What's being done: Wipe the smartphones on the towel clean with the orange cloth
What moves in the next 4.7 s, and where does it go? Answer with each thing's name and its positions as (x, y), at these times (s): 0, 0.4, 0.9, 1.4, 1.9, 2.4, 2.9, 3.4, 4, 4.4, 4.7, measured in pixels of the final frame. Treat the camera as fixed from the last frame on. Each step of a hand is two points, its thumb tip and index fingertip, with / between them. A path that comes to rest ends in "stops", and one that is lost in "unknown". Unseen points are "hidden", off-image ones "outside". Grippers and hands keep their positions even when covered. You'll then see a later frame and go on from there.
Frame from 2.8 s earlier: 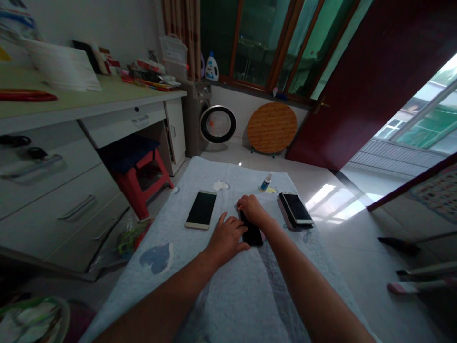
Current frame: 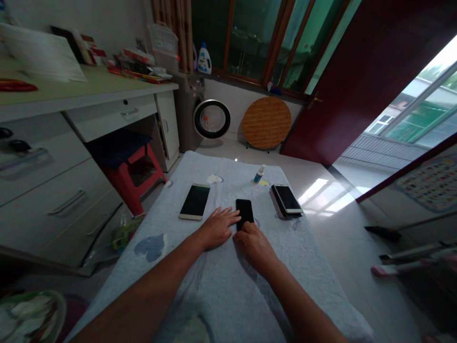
orange cloth: hidden (242, 237) (242, 236) (241, 235) (264, 234) (246, 217) (242, 202) (249, 230) (243, 200) (236, 203) (242, 202)
left hand: (226, 231)/(242, 219) (231, 226)/(242, 220) (233, 229)/(243, 219) (237, 233)/(243, 220) (238, 234)/(243, 220) (241, 236)/(244, 219) stops
right hand: (238, 238)/(236, 242) (244, 236)/(241, 240) (251, 234)/(249, 236) (244, 232)/(241, 236) (264, 231)/(262, 234) (248, 216)/(245, 219) (242, 201)/(238, 202) (251, 233)/(245, 234) (244, 199)/(240, 199) (236, 202)/(234, 203) (242, 202)/(239, 202)

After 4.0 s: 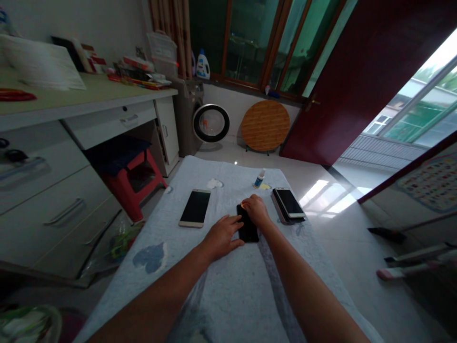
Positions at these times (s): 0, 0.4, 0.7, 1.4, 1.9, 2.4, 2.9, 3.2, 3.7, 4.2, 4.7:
silver iPhone with black screen: (247, 223) (247, 223) (247, 223) (247, 223) (247, 223) (247, 223) (247, 223) (247, 223) (245, 220) (232, 215) (238, 224)
orange cloth: (244, 205) (237, 209) (243, 207) (249, 237) (249, 205) (247, 231) (265, 226) (261, 237) (260, 231) (251, 228) (253, 227)
left hand: (243, 242)/(246, 225) (244, 242)/(246, 230) (244, 243)/(245, 229) (243, 243)/(245, 227) (242, 244)/(245, 226) (243, 243)/(245, 226) (243, 243)/(244, 225) (244, 246)/(244, 227) (248, 249)/(244, 222) (234, 228)/(230, 206) (242, 243)/(236, 213)
right hand: (246, 204)/(242, 204) (238, 208)/(235, 208) (244, 207)/(240, 208) (250, 239)/(246, 241) (250, 205)/(246, 204) (250, 232)/(244, 235) (265, 227)/(259, 225) (261, 228)/(255, 226) (258, 223)/(255, 221) (251, 226)/(248, 224) (254, 224)/(252, 222)

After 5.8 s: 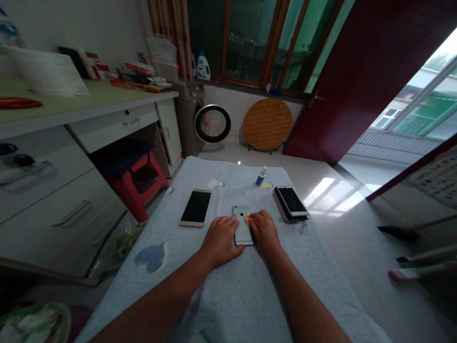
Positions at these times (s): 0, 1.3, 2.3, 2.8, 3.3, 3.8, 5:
orange cloth: (248, 219) (238, 242) (240, 244) (256, 241) (239, 243) (253, 240) (250, 215)
left hand: (243, 247)/(241, 225) (239, 252)/(241, 223) (237, 251)/(242, 223) (238, 247)/(242, 223) (233, 246)/(241, 223) (243, 249)/(242, 223) (242, 248)/(242, 224)
right hand: (251, 220)/(247, 219) (238, 242)/(235, 244) (243, 244)/(239, 243) (261, 244)/(256, 242) (242, 244)/(239, 242) (256, 244)/(254, 242) (252, 211)/(252, 214)

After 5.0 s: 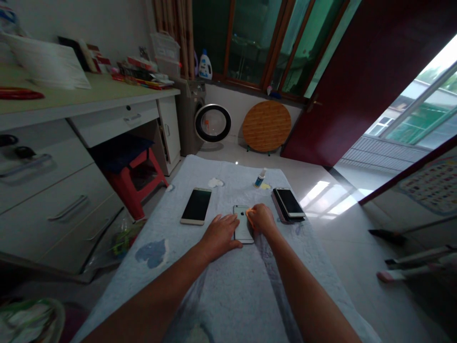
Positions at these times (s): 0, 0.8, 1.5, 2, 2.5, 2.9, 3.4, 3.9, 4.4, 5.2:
orange cloth: (249, 214) (249, 209) (233, 205) (250, 211) (253, 240) (250, 241) (237, 241) (257, 239) (255, 238) (249, 212)
left hand: (241, 246)/(241, 223) (241, 246)/(241, 223) (241, 243)/(243, 224) (243, 243)/(241, 223) (241, 244)/(241, 223) (239, 250)/(241, 223) (241, 255)/(241, 224) (238, 243)/(241, 223) stops
right hand: (251, 211)/(251, 213) (251, 207)/(251, 209) (235, 203)/(234, 202) (252, 211)/(251, 214) (256, 240)/(253, 245) (252, 243)/(248, 244) (239, 240)/(238, 242) (259, 236)/(256, 234) (256, 241)/(254, 241) (250, 211)/(249, 212)

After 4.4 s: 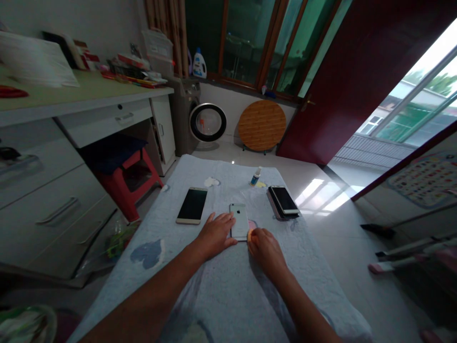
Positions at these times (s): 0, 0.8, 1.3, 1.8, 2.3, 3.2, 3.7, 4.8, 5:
orange cloth: (251, 235) (245, 210) (233, 202) hidden hidden (227, 233) (238, 209) (229, 203) (227, 208)
right hand: (252, 238)/(250, 238) (246, 209)/(245, 210) (234, 201)/(231, 203) (229, 212)/(227, 213) (230, 208)/(227, 210) (231, 237)/(227, 239) (242, 210)/(236, 209) (229, 202)/(229, 206) (228, 207)/(227, 209)

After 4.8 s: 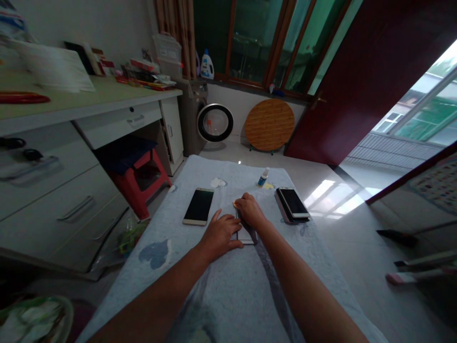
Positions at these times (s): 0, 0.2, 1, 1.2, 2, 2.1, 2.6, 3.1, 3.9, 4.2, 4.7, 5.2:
orange cloth: (236, 205) (234, 210) (235, 206) (238, 204) (253, 219) (254, 225) (260, 243) (255, 240) (251, 242) (256, 239) (253, 226) (256, 238)
left hand: (244, 246)/(244, 231) (244, 247)/(244, 231) (244, 248)/(244, 231) (243, 247)/(244, 232) (243, 248)/(243, 231) (243, 248)/(243, 230) (242, 247)/(242, 229) (229, 231)/(244, 229) (230, 234)/(244, 230) (244, 248)/(244, 231) stops
right hand: (235, 204)/(236, 207) (234, 209)/(233, 210) (234, 205)/(234, 206) (239, 203)/(239, 205) (256, 222)/(254, 226) (257, 226)/(255, 232) (262, 243)/(257, 243) (258, 241)/(254, 244) (252, 243)/(248, 244) (258, 241)/(253, 243) (253, 228)/(251, 226) (257, 234)/(256, 237)

